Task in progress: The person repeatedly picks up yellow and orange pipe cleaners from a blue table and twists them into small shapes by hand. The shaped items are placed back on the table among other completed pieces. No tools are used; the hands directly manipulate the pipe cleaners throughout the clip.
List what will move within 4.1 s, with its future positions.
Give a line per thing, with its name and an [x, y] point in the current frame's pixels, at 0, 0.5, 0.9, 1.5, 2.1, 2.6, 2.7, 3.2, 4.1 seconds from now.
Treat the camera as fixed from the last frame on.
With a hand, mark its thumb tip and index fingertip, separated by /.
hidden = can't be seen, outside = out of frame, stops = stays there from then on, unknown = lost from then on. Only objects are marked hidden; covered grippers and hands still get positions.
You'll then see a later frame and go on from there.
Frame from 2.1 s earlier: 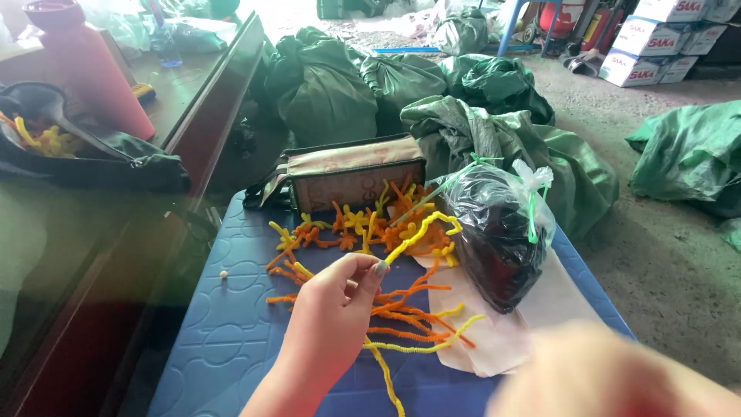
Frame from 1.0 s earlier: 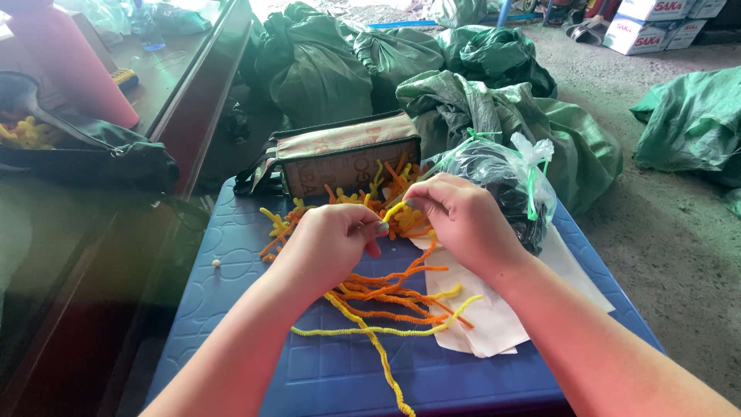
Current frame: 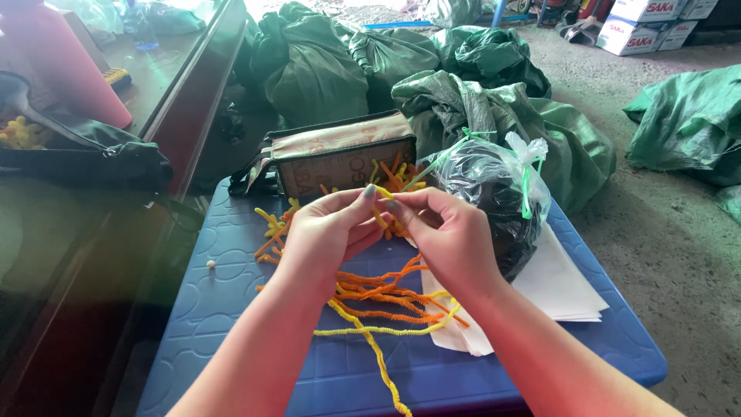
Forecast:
yellow pipe cleaner: [383, 197] [382, 211] [384, 226] [407, 248] [398, 280] [397, 282] [396, 284] [396, 280] [408, 203]
left hand: [377, 189]/[378, 196] [375, 192]/[378, 194] [374, 216]/[370, 215] [380, 216]/[376, 221] [385, 216]/[383, 220] [386, 217]/[385, 223] [387, 220]/[386, 225] [376, 223]/[375, 228] [383, 234]/[380, 232]
right hand: [390, 203]/[389, 201] [376, 227]/[382, 220] [395, 236]/[387, 229] [386, 238]/[385, 225] [391, 228]/[387, 233] [393, 224]/[391, 228] [391, 225]/[392, 226] [389, 232]/[384, 227] [372, 247]/[376, 238]

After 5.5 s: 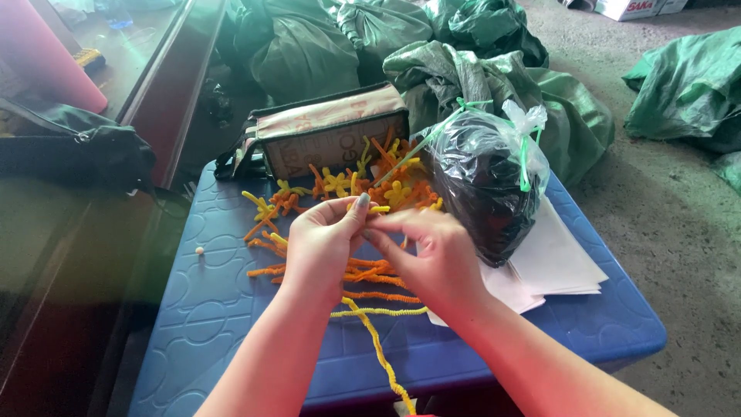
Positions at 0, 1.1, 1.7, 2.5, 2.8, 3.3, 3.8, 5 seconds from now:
yellow pipe cleaner: [379, 210] [392, 248] [405, 235] [395, 151] [400, 152] [372, 196] [366, 208] [358, 224]
left hand: [371, 193]/[369, 200] [387, 198]/[353, 167] [372, 196]/[341, 178] [386, 200]/[381, 193] [386, 196]/[378, 193] [365, 213]/[366, 209] [340, 195]/[342, 194] [352, 188]/[355, 190]
right hand: [363, 231]/[364, 220] [393, 207]/[393, 205] [385, 207]/[381, 204] [390, 204]/[381, 195] [395, 184]/[388, 164] [369, 194]/[371, 187] [358, 219]/[359, 209] [352, 294]/[356, 221]

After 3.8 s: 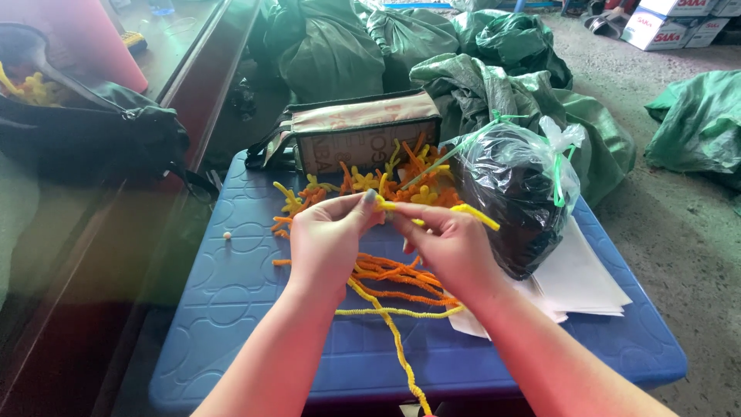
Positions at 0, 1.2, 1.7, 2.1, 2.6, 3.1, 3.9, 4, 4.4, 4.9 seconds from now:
yellow pipe cleaner: [399, 208] [391, 223] [408, 249] [429, 251] [423, 210] [421, 187] [413, 189] [410, 191] [407, 209] [411, 206]
left hand: [378, 193]/[376, 193] [389, 187]/[390, 190] [398, 203]/[405, 202] [409, 200]/[414, 213] [406, 198]/[401, 205] [367, 176]/[398, 204] [408, 210]/[403, 208] [402, 206]/[402, 212] [404, 212]/[405, 229] [406, 215]/[405, 216]
right hand: [391, 218]/[391, 209] [383, 290]/[388, 221] [427, 229]/[403, 209] [423, 222]/[418, 206] [418, 212]/[418, 217] [404, 202]/[405, 208] [415, 217]/[406, 220] [414, 217]/[410, 226] [411, 208]/[406, 198] [410, 207]/[419, 198]

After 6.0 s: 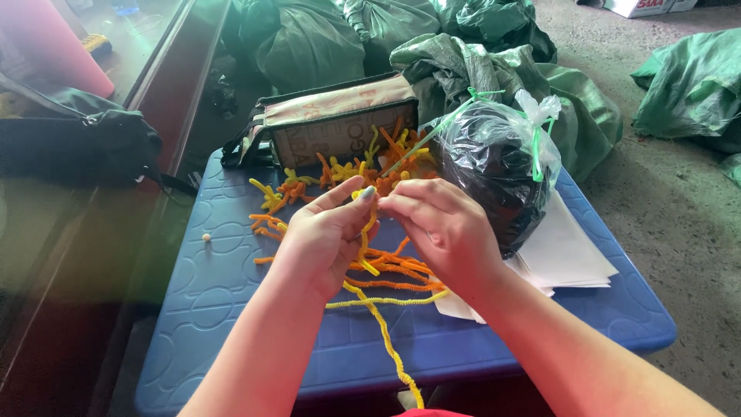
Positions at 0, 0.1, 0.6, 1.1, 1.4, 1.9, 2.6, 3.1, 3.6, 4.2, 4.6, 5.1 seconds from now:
yellow pipe cleaner: [366, 229] [368, 229] [366, 229] [378, 172] [370, 182] [372, 177] [377, 192] [381, 190] [376, 200] [373, 212] [379, 218] [377, 229]
left hand: [371, 192]/[362, 181] [372, 194]/[363, 183] [383, 197]/[363, 188] [379, 193]/[361, 169] [393, 198]/[376, 188] [375, 194]/[379, 198] [377, 193]/[380, 199] [379, 200]/[382, 207] [372, 183]/[378, 189] [371, 185]/[341, 172] [374, 188]/[361, 173] [378, 188]/[345, 165]
right hand: [391, 206]/[382, 203] [392, 204]/[385, 197] [391, 212]/[386, 208] [383, 195]/[383, 197] [382, 200]/[378, 196] [406, 180]/[389, 162] [383, 193]/[385, 188] [387, 191]/[384, 184] [376, 212]/[377, 204] [397, 203]/[387, 195] [390, 211]/[384, 199] [390, 216]/[383, 205]

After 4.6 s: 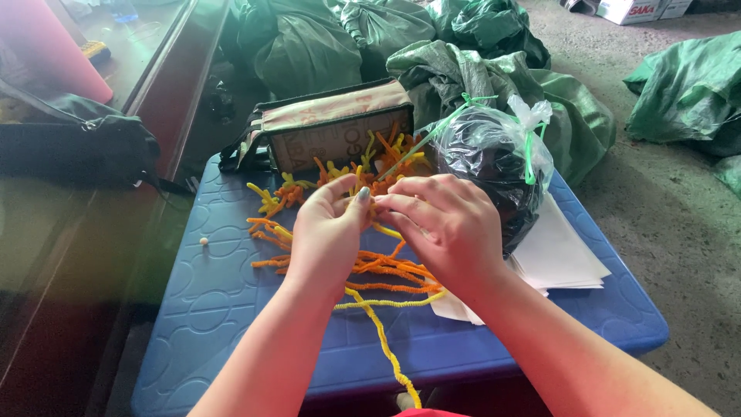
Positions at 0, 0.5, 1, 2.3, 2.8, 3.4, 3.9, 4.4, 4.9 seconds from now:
yellow pipe cleaner: [375, 220] [373, 231] [376, 228] [386, 193] [384, 196] [374, 198] [384, 213] [378, 222] [386, 229]
left hand: [370, 191]/[357, 177] [374, 191]/[341, 168] [370, 201]/[337, 182] [386, 196]/[373, 187] [374, 198]/[376, 194] [367, 190]/[365, 195] [381, 197]/[379, 201] [378, 201]/[379, 198] [388, 210]/[385, 211]
right hand: [385, 213]/[379, 202] [386, 218]/[378, 207] [387, 218]/[379, 209] [381, 202]/[390, 209] [386, 206]/[385, 205] [384, 211]/[381, 183] [391, 213]/[386, 204] [382, 213]/[375, 211] [389, 231]/[385, 209]

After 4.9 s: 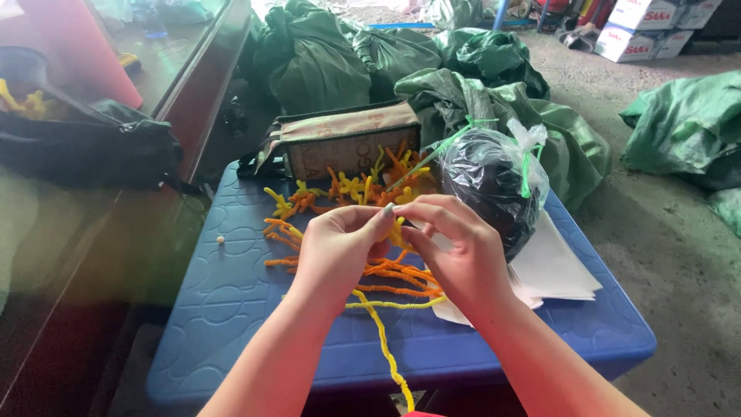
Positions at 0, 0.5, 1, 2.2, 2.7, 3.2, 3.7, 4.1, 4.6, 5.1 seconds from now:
yellow pipe cleaner: [396, 229] [398, 224] [401, 217] [408, 202] [404, 231] [403, 202] [405, 212] [398, 207] [404, 200] [398, 198]
left hand: [399, 212]/[395, 214] [399, 204]/[395, 208] [396, 188]/[402, 200] [398, 188]/[404, 203] [405, 209]/[409, 211] [405, 203]/[399, 199] [407, 216]/[410, 212] [389, 212]/[395, 206] [407, 213]/[400, 214] [396, 208]/[393, 205]
right hand: [399, 232]/[397, 210] [402, 221]/[400, 208] [426, 230]/[407, 204] [412, 222]/[409, 193] [409, 221]/[403, 226] [416, 211]/[407, 198] [415, 213]/[408, 207] [411, 210]/[407, 215] [417, 202]/[418, 205] [413, 202]/[401, 207]

